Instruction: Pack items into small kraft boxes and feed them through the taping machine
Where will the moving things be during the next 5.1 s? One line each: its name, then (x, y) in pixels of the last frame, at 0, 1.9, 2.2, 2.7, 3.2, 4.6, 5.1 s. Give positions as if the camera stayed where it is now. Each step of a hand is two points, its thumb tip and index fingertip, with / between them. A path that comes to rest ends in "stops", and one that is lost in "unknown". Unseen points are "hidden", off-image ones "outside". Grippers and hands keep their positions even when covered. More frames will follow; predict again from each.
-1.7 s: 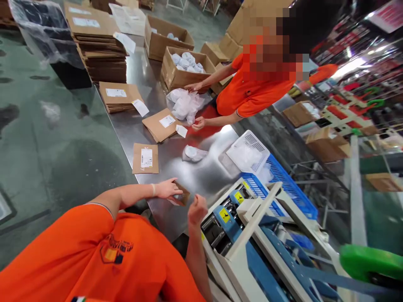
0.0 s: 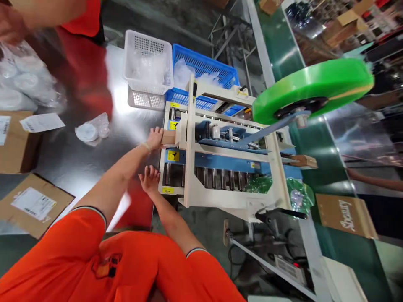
small kraft box: (169, 138) hidden hidden (301, 163) stops
small kraft box with white label: (35, 206) (98, 209) (102, 202) (101, 191) (73, 194) (110, 183) (109, 184)
left hand: (166, 148)/(163, 133) (110, 174)/(112, 169) (98, 204)/(97, 191) (108, 189)/(92, 182) (85, 201)/(58, 188) (112, 188)/(113, 181) (107, 188)/(108, 177)
right hand: (140, 175)/(144, 168) (102, 200)/(101, 206) (100, 199)/(105, 202) (108, 201)/(107, 178) (81, 172)/(81, 166) (122, 173)/(122, 172) (114, 179)/(118, 182)

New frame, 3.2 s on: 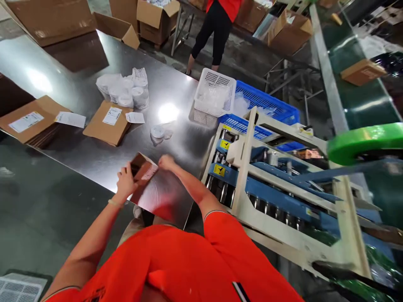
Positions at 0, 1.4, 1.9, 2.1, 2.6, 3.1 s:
small kraft box with white label: (142, 170) (168, 177) (168, 179) (166, 176) (169, 174) (214, 150)
round white item in plastic bag: (161, 133) hidden hidden (163, 169) hidden hidden
left hand: (146, 179)/(132, 162) (165, 177)/(167, 173) (164, 175)/(165, 167) (156, 171)/(156, 162) (163, 170)/(164, 162) (192, 158)/(193, 143)
right hand: (150, 157)/(149, 153) (178, 168)/(177, 168) (168, 171)/(170, 175) (169, 177)/(168, 179) (168, 176)/(167, 163) (178, 179)/(184, 174)

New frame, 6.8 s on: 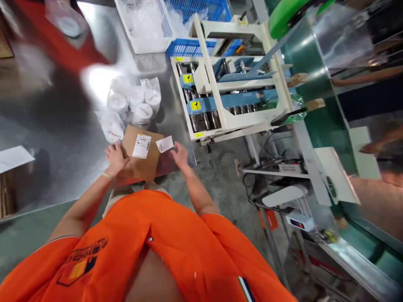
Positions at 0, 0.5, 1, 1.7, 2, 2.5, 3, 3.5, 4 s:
white paper slip: (165, 144) (177, 149) (142, 160) (106, 185) (93, 201) (18, 278) outside outside outside
left hand: (131, 155)/(119, 141) (148, 161)/(145, 147) (139, 153)/(134, 150) (110, 182)/(102, 171) (98, 198)/(86, 183) (16, 295)/outside outside outside unknown
right hand: (167, 153)/(167, 146) (172, 139)/(176, 140) (150, 151)/(154, 154) (160, 141)/(158, 143) (162, 139)/(160, 140) (66, 205)/(84, 192) outside outside outside

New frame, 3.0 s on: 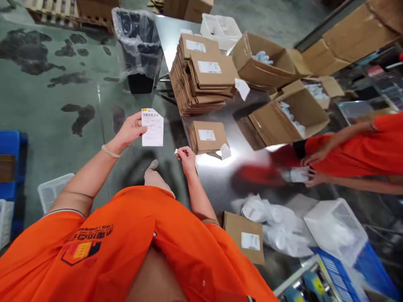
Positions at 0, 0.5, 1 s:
white paper slip: (152, 128) (133, 61) (133, 21)
left hand: (149, 131)/(153, 115) (131, 66)/(132, 55) (130, 24)/(132, 18)
right hand: (176, 148)/(179, 152) (158, 86)/(160, 92) (155, 42)/(154, 50)

